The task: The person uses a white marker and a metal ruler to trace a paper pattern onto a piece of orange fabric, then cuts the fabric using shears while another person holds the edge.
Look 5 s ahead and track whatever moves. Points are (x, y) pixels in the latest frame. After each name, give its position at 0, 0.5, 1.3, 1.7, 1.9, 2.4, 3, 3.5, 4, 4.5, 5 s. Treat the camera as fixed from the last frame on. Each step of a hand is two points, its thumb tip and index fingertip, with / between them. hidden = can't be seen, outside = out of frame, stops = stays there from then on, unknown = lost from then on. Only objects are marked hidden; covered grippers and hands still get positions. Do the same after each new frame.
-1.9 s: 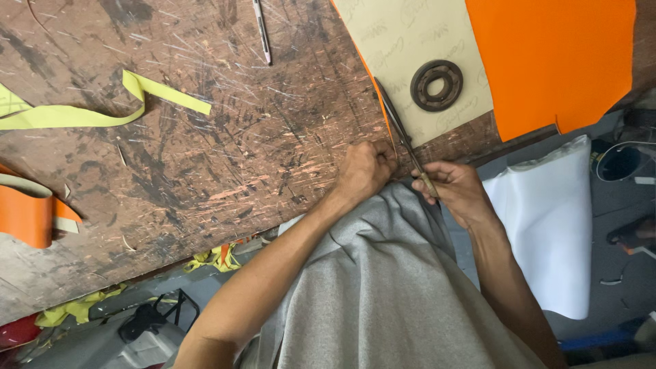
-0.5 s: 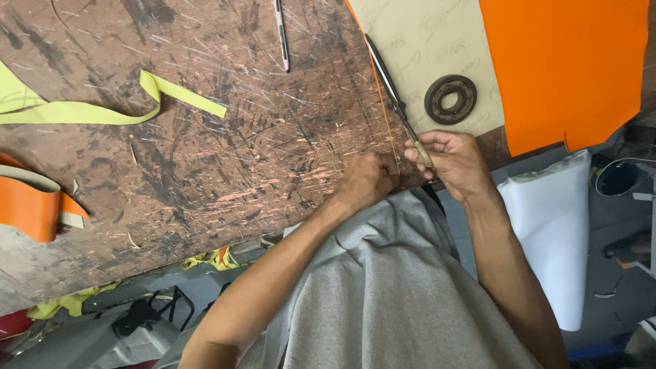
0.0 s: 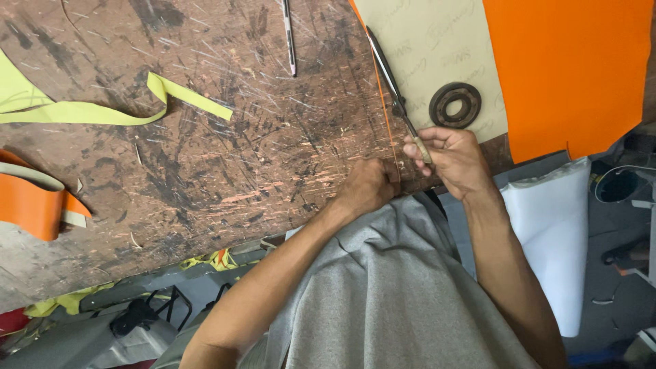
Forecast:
metal shears: (401, 104) (394, 98) (391, 93) (392, 90) (391, 87) (384, 75) (378, 58) (376, 50) (373, 45) (367, 33) (360, 7)
orange fabric offcut: (356, 10) (356, 10) (356, 10) (356, 10) (356, 10) (356, 10) (356, 10) outside outside outside outside
thin orange fabric sliver: (387, 123) (369, 123) (371, 123) (372, 123) (371, 121) (371, 120) (375, 120) (368, 107) stops
left hand: (396, 186)/(396, 185) (357, 49)/(351, 40) (359, 47)/(358, 50) (363, 50)/(358, 49) (363, 51)/(358, 50) (359, 51)/(354, 50) (359, 58)/(352, 57) outside outside outside outside
right hand: (408, 148)/(407, 138) (405, 144)/(404, 135) (401, 140)/(400, 133) (401, 138)/(399, 131) (401, 135)/(400, 129) (392, 123)/(392, 118) (386, 106)/(386, 102) (386, 99)/(384, 93) (390, 92)/(384, 88) (383, 81)/(378, 77) (374, 60)/(371, 57)

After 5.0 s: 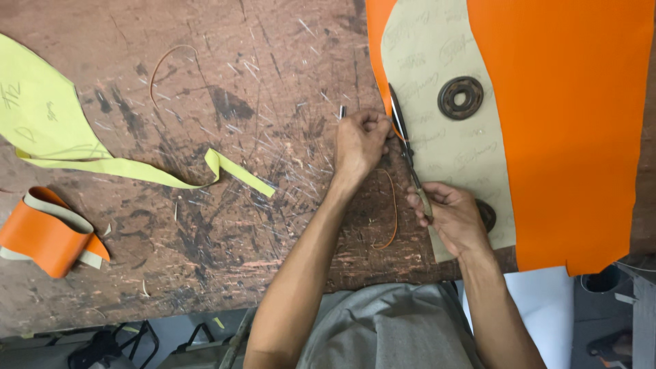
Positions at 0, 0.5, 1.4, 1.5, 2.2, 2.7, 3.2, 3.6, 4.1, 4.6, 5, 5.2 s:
metal shears: (408, 153) (403, 136) (398, 116) (398, 116) (394, 112) (387, 107) (380, 102) (374, 95) (373, 84) (380, 66) (384, 52) (384, 50)
orange fabric offcut: (376, 43) (378, 11) (370, 22) (371, 13) outside outside outside outside outside outside outside outside
left hand: (387, 121)/(388, 123) (382, 116)/(385, 117) (375, 62)/(377, 69) (374, 64)/(376, 70) (371, 50)/(373, 58) (371, 46)/(373, 51) (367, 48)/(372, 51) (369, 42)/(372, 48) (368, 45)/(372, 49) (373, 37)/(375, 42) stops
right hand: (415, 197)/(412, 190) (408, 180)/(405, 172) (406, 163)/(400, 158) (406, 162)/(400, 157) (396, 158)/(392, 152) (385, 156)/(383, 149) (372, 149)/(368, 144) (359, 142)/(357, 136) (352, 128)/(351, 125) (355, 111)/(352, 110) (357, 97)/(356, 95) (356, 93)/(355, 91)

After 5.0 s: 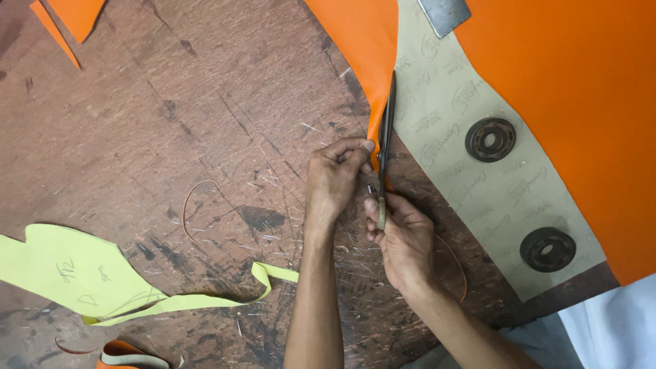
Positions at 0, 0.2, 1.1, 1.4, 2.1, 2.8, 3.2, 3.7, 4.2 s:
metal shears: (383, 155) (383, 154) (384, 141) (383, 140) (390, 119) (402, 101) (408, 96) (420, 90) (429, 99)
orange fabric offcut: (367, 43) (367, 41) (366, 39) (367, 37) (365, 35) (368, 35) (368, 31) (369, 21) (365, 7)
left hand: (368, 146)/(372, 144) (367, 147)/(372, 143) (365, 147)/(370, 144) (366, 147)/(371, 144) (365, 151)/(368, 147) (367, 156)/(370, 150) (368, 156)/(372, 152) (367, 153)/(371, 149) (406, 62)/(386, 28)
right hand: (371, 205)/(368, 199) (369, 203)/(367, 198) (373, 191)/(370, 185) (370, 190)/(365, 182) (381, 171)/(379, 169) (395, 154)/(393, 153) (404, 148)/(401, 149) (420, 145)/(415, 143) (435, 153)/(426, 149)

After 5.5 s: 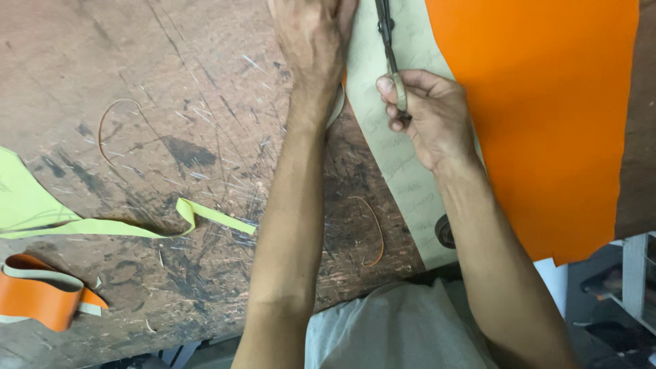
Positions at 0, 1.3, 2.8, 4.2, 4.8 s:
metal shears: (386, 28) outside outside outside outside
right hand: (381, 83)/(383, 83) (384, 42)/(387, 45) outside outside outside

